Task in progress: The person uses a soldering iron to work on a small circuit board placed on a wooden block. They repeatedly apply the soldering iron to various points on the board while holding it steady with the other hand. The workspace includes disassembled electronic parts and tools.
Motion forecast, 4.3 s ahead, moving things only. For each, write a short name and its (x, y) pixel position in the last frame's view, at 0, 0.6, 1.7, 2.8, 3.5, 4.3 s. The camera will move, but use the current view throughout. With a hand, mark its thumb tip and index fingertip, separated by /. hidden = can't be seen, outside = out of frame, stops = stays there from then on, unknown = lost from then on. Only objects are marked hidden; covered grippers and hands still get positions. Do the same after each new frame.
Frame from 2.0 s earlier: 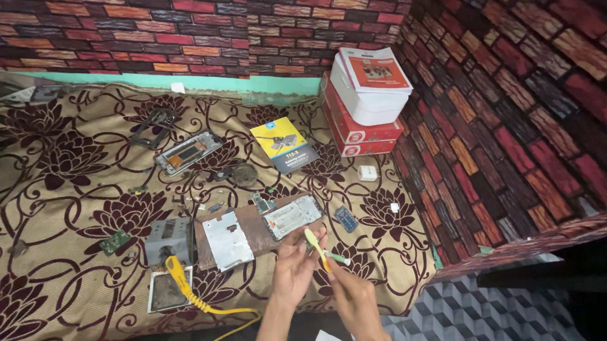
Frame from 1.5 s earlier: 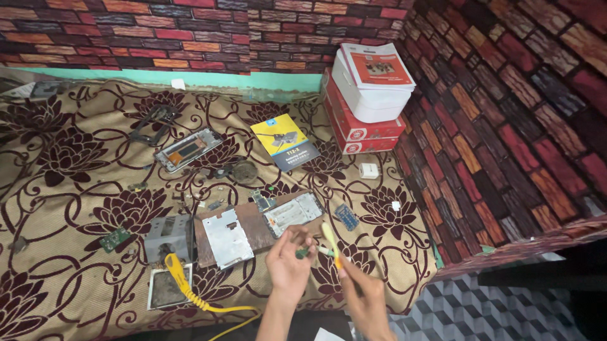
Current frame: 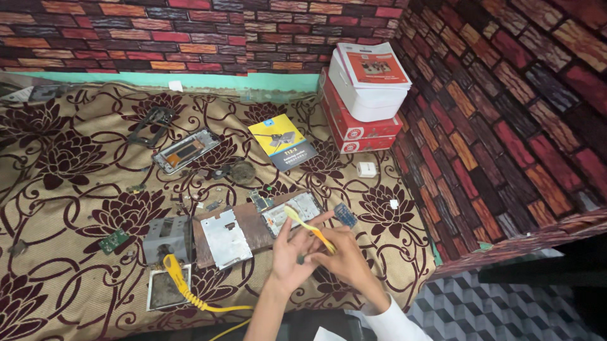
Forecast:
yellow toothbrush: (313, 230) (317, 237) (322, 245) (340, 242) (321, 264) (325, 263)
tiny green circuit board: (301, 258) (304, 254) (308, 256) (301, 245) (303, 247) (305, 248)
left hand: (289, 214)/(331, 213) (285, 215)/(325, 205) (282, 219)/(313, 201) (290, 225)/(319, 220) (288, 222)/(321, 240) (289, 222)/(321, 243)
right hand: (309, 260)/(314, 249) (309, 255)/(313, 246) (315, 264)/(320, 254) (335, 250)/(346, 256) (331, 288)/(326, 272) (339, 294)/(334, 266)

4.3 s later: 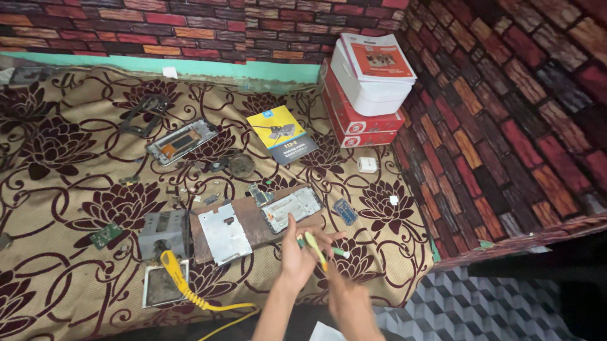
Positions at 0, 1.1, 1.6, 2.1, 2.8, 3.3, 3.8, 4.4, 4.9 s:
yellow toothbrush: (321, 257) (336, 227) (323, 226) (348, 213) (335, 213) (339, 215) (337, 211) (359, 215) (353, 221)
tiny green circuit board: (302, 242) hidden hidden hidden hidden (315, 239) (313, 232) (323, 235) (321, 238)
left hand: (286, 215)/(318, 237) (297, 227)/(309, 198) (333, 243)/(312, 201) (318, 232)/(315, 228) (310, 232)/(307, 226) (310, 233)/(308, 228) (307, 229)/(310, 231) (312, 235)/(313, 232) (314, 237)/(312, 229)
right hand: (334, 287)/(330, 260) (317, 242)/(317, 243) (317, 243)/(312, 238) (323, 232)/(324, 220) (318, 227)/(317, 224) (319, 226)/(318, 227) (316, 226)/(312, 228) (341, 230)/(331, 231) (326, 238)/(325, 236)

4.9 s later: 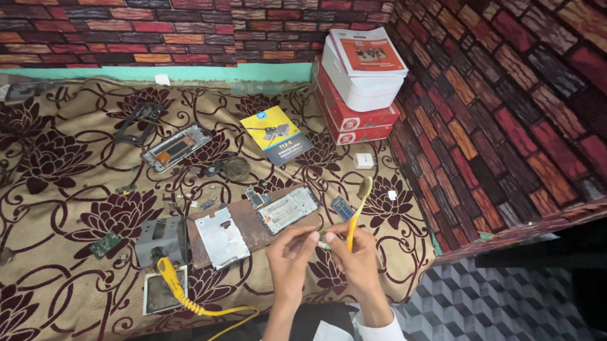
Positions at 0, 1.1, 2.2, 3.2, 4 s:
yellow toothbrush: (354, 218) (356, 215) (314, 241) stops
tiny green circuit board: (322, 237) (314, 235) (303, 232) (300, 232) hidden
left hand: (315, 236)/(313, 229) (309, 230)/(308, 225) (303, 229)/(304, 227) (292, 221)/(297, 227) (291, 221)/(299, 226)
right hand: (327, 237)/(326, 234) (348, 229)/(328, 230) (323, 270)/(321, 247) (317, 266)/(316, 240) (314, 265)/(312, 240)

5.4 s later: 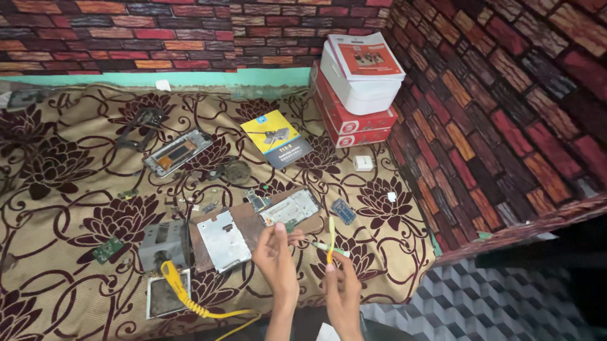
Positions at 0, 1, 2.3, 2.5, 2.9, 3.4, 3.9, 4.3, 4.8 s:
yellow toothbrush: (330, 252) (346, 219) (360, 221) (366, 213) (368, 214) (357, 223) stops
tiny green circuit board: (289, 226) (297, 237) (269, 216) (268, 215) (257, 213) stops
blue-green phone motherboard: (258, 201) (258, 201) (258, 201) (258, 201) (258, 201) (258, 201) (257, 198) (258, 193) (294, 215)
left hand: (280, 226)/(290, 227) (305, 239)/(300, 230) (290, 228)/(271, 209) (287, 229)/(268, 212) (307, 235)/(297, 218) (308, 236)/(303, 223) (309, 240)/(303, 222) (307, 238)/(300, 224) (299, 240)/(291, 228)
right hand: (328, 265)/(328, 254) (340, 234)/(342, 223) (356, 238)/(362, 220) (366, 228)/(373, 210) (371, 219)/(375, 200) (324, 201)/(327, 189) (257, 194)/(254, 184) (250, 202)/(241, 175) (295, 211)/(289, 195)

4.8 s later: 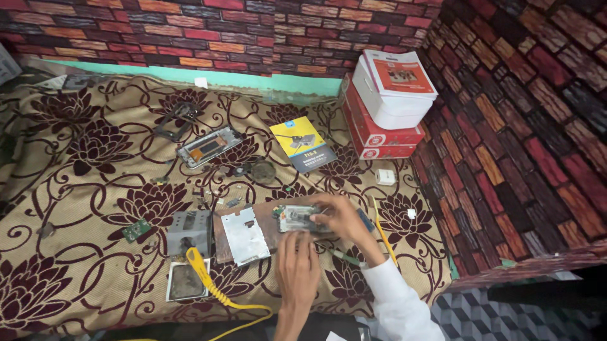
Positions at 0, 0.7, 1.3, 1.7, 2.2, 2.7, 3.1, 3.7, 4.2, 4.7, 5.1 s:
yellow soldering iron: (197, 264) (197, 264) (200, 265) (198, 265) (213, 267) (395, 225) (393, 238) (380, 252) (377, 254) (366, 243) (367, 234)
left hand: (311, 247)/(305, 233) (336, 271)/(334, 270) (352, 323)/(349, 323) (342, 330)/(338, 328) (307, 318)/(302, 314) (266, 268)/(260, 262) (297, 238)/(289, 220) (290, 234)/(286, 223) (288, 232)/(291, 220) stops
right hand: (311, 217)/(306, 200) (329, 229)/(321, 219) (201, 286)/(195, 258) (189, 268)/(195, 257) (209, 268)/(207, 260) (399, 223)/(392, 214) (400, 240)/(388, 228) (381, 260)/(373, 243) (374, 258)/(371, 253) (362, 242)/(360, 248) (363, 235)/(365, 242)

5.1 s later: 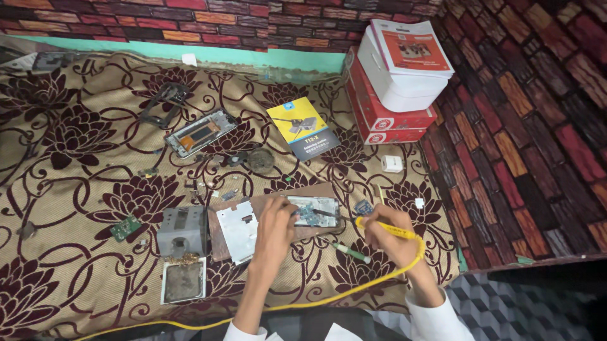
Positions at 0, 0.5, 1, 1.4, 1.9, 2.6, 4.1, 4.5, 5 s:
yellow soldering iron: (372, 224) (369, 222) (367, 227) (349, 256) (370, 253) (357, 251) (357, 257) (361, 258) (354, 266)
right hand: (366, 223)/(369, 230) (365, 219)/(368, 229) (361, 224)/(366, 230) (345, 253)/(348, 254) (368, 248)/(364, 252) (353, 246)/(356, 254) (355, 251)/(356, 257) (357, 255)/(359, 253) (352, 263)/(356, 264)

